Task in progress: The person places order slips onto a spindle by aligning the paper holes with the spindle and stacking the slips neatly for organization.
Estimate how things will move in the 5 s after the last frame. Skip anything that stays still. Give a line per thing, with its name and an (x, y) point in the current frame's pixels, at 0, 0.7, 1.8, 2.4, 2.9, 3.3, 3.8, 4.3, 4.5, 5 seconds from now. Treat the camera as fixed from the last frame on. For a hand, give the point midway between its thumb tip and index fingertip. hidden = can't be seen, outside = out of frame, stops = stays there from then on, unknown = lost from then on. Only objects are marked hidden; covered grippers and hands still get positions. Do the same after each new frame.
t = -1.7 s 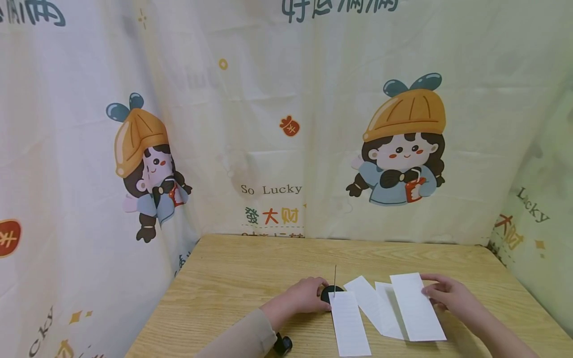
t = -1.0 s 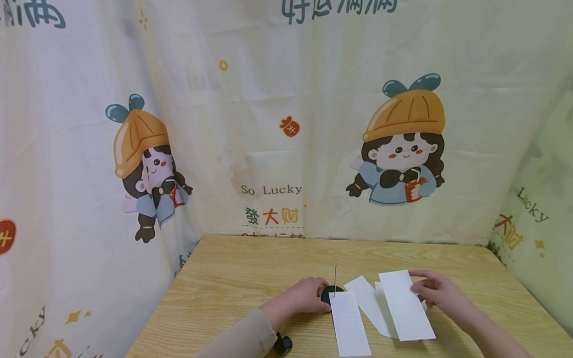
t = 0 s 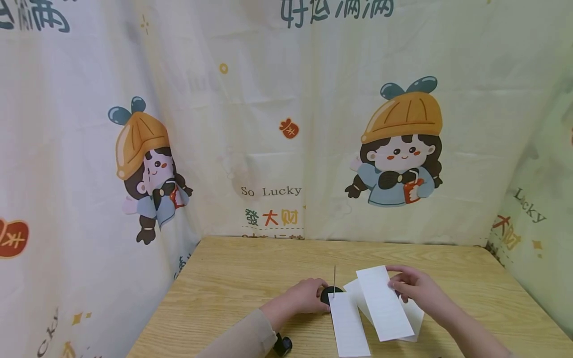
white lined order slip: (384, 303) (371, 304) (360, 303) (358, 299) (356, 295) (353, 292) stops
left hand: (330, 303) (330, 302) (326, 296) (325, 281) (328, 279) (330, 275) (332, 270) (336, 267) stops
right hand: (389, 279) (375, 279) (364, 279) (363, 274) (362, 271) stops

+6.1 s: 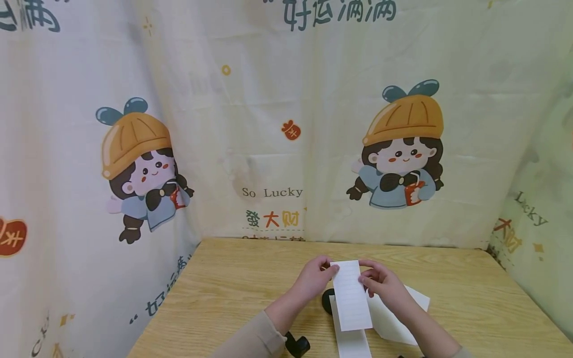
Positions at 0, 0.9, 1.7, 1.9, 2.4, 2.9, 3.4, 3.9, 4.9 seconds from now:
white lined order slip: (351, 295) (353, 297) (352, 299) (352, 299) (352, 305) (353, 307) (353, 308) (353, 312) (352, 317)
left hand: (338, 272) (335, 271) (337, 273) (337, 272) (336, 279) (335, 282) (336, 282) (335, 284) (334, 292)
right hand: (360, 273) (360, 275) (359, 277) (358, 277) (358, 283) (359, 285) (360, 287) (359, 290) (358, 298)

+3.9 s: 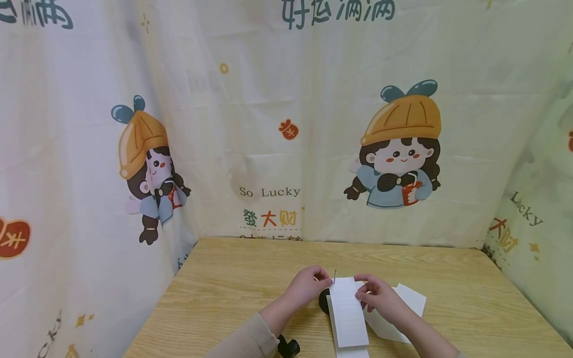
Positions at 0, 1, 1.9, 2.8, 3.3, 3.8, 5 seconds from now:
white lined order slip: (348, 312) (347, 318) (348, 325) stops
left hand: (331, 285) (330, 292) (329, 300) (329, 304) (329, 304) (328, 305) (328, 309)
right hand: (355, 290) (354, 298) (354, 305) (353, 308) (353, 309) (356, 309) (410, 306)

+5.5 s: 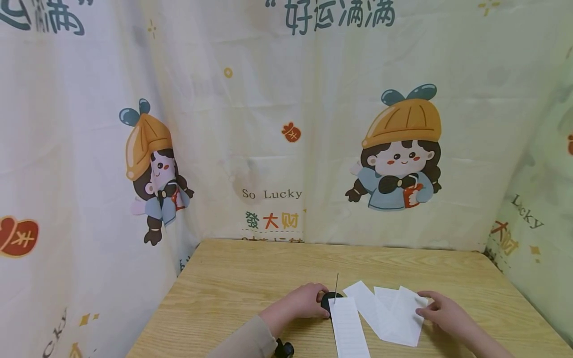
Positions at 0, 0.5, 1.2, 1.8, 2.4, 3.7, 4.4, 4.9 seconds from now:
white lined order slip: (404, 317) (404, 317) (406, 317) (408, 318) (411, 310) (422, 298) (409, 305) (395, 308)
right hand: (420, 307) (420, 306) (420, 311) (421, 308) (431, 296) (437, 278) (413, 281) (397, 281)

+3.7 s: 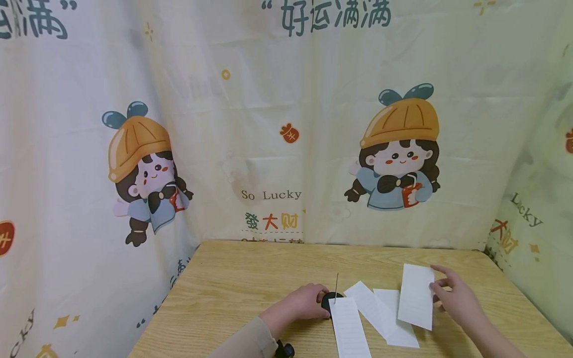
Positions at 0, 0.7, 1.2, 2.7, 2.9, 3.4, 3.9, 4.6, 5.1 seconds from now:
white lined order slip: (416, 296) (397, 299) (383, 299) (363, 299) (363, 299) (362, 298) (361, 300) (356, 302) (354, 303)
left hand: (330, 309) (330, 309) (330, 310) (329, 306) (330, 302) (330, 291) (334, 285) (339, 275) (341, 276)
right hand: (436, 277) (412, 280) (396, 280) (373, 277) (374, 276) (374, 275) (372, 275) (365, 279) (362, 279)

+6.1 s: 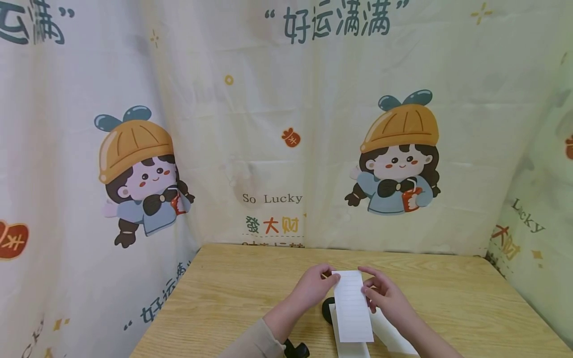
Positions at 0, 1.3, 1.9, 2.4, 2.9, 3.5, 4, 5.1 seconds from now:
white lined order slip: (353, 306) (351, 305) (350, 306) (352, 309) (351, 309) (352, 316) (352, 323) (350, 332)
left hand: (341, 279) (337, 280) (336, 279) (337, 280) (336, 281) (335, 289) (334, 296) (332, 309)

